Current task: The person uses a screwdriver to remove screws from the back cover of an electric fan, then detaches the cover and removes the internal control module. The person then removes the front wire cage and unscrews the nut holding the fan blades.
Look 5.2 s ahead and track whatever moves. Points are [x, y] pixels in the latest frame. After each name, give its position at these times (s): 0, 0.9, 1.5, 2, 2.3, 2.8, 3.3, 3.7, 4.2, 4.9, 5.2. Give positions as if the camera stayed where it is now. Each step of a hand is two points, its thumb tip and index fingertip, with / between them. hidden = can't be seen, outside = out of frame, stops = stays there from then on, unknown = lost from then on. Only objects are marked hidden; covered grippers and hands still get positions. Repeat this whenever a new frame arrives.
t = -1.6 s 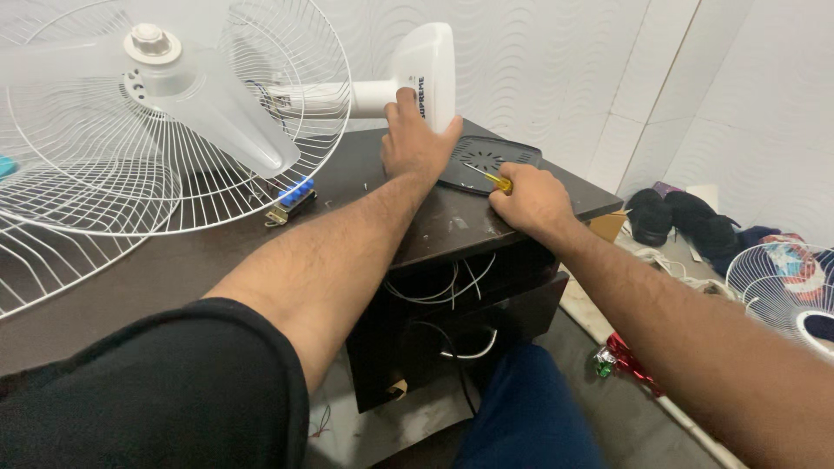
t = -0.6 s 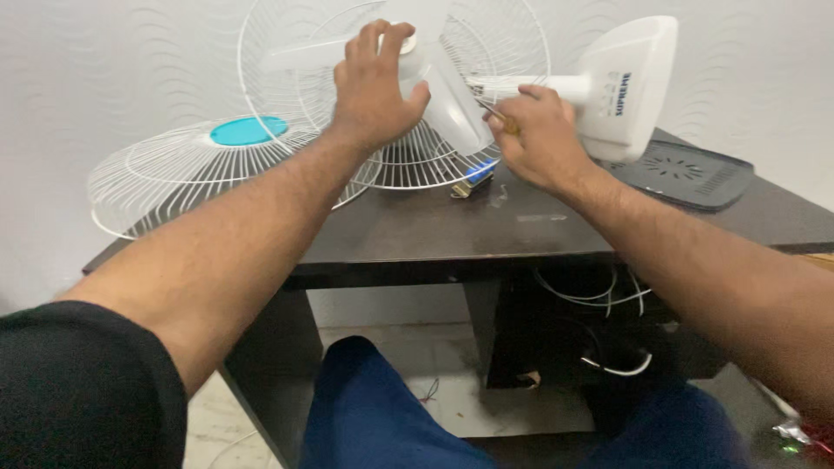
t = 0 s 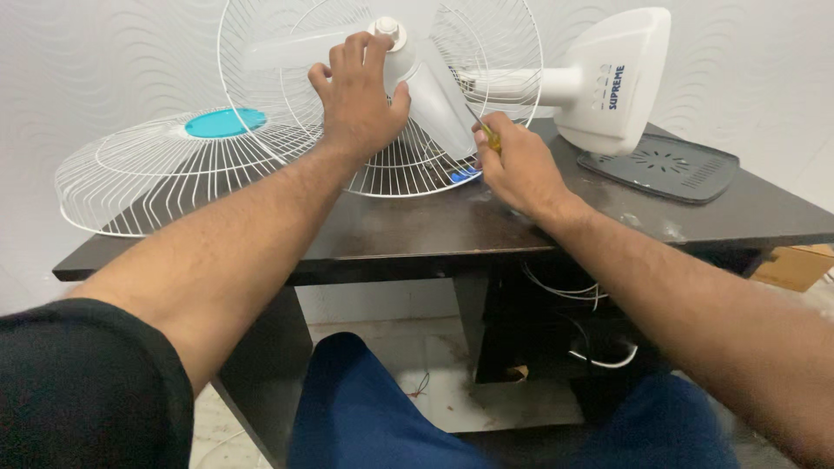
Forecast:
yellow-handled screwdriver: [490, 134] [493, 140] [512, 143] [530, 146] [527, 148] [526, 150] [527, 149] [525, 147] [529, 148] [545, 111] [529, 113]
white wire front cage: [202, 169] [147, 135] [194, 175] [212, 157] stops
white blade nut: [387, 30] [387, 30] [387, 30] [387, 30] [387, 30] [387, 30] [387, 30] [387, 30] [416, 31] [426, 3] [428, 11]
left hand: [400, 93]/[385, 42] [205, 112]/[175, 94] [300, 185]/[280, 144] [246, 105]/[255, 116] [233, 77]/[270, 101] [221, 69]/[273, 100] [278, 30]/outside [216, 37]/[205, 51] [433, 66]/[417, 22] [430, 47]/[429, 26] [432, 50]/[432, 31]
right hand: [480, 135]/[479, 132] [489, 144]/[496, 140] [510, 147]/[519, 142] [528, 151]/[538, 142] [527, 157]/[536, 143] [525, 159]/[537, 145] [524, 159]/[536, 144] [522, 157]/[535, 143] [523, 154]/[536, 143] [543, 117]/[550, 111] [521, 115]/[527, 99]

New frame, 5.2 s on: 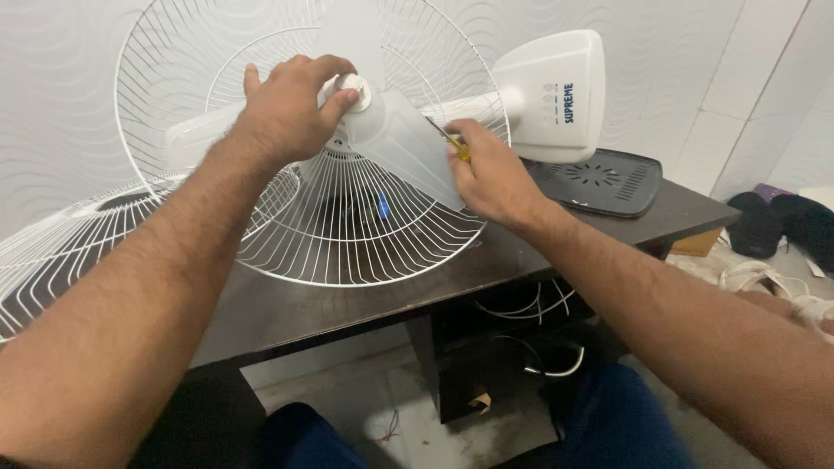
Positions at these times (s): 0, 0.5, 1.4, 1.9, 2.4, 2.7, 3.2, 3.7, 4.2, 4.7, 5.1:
yellow-handled screwdriver: [457, 147] [456, 173] [458, 170] [452, 169] stops
left hand: [351, 96]/[348, 75] [362, 104]/[345, 73] [376, 100]/[339, 77] [368, 100]/[338, 84] [370, 97]/[340, 79] [371, 99]/[332, 83] [369, 99]/[331, 77] [374, 91]/[329, 103] [370, 99]/[337, 91] [367, 103]/[331, 94] [362, 104]/[350, 71]
right hand: [451, 151]/[453, 134] [444, 175]/[455, 168] [447, 172]/[458, 164] [441, 173]/[453, 171] stops

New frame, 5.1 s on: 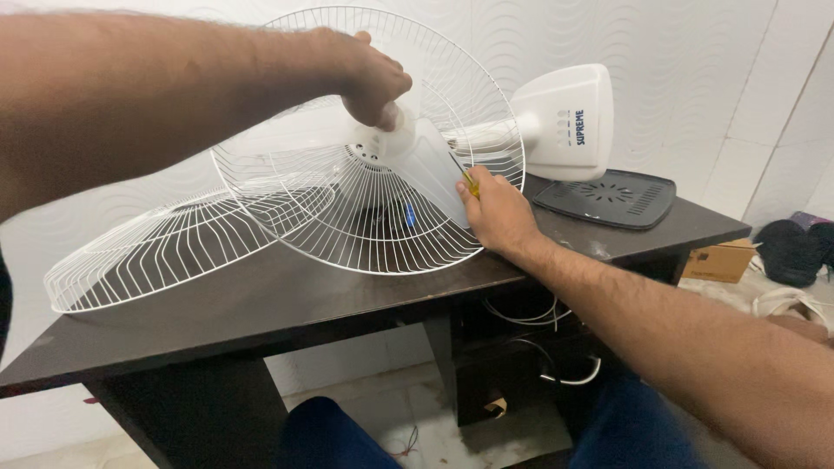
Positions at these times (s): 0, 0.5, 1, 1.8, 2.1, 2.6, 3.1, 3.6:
yellow-handled screwdriver: [470, 184] [470, 181] [470, 181] [460, 185] [460, 190] [455, 191] stops
left hand: [394, 123]/[385, 95] [391, 125]/[376, 109] [398, 120]/[379, 92] [397, 119]/[372, 102] [391, 118]/[379, 103] [392, 125]/[383, 102] [390, 122]/[385, 102] [394, 127]/[366, 105]
right hand: [460, 186]/[471, 180] [461, 185]/[472, 182] [461, 185]/[472, 182] [451, 191]/[464, 185] [450, 193]/[464, 189] [445, 195]/[458, 192] [443, 194]/[455, 199] [432, 196]/[438, 206]

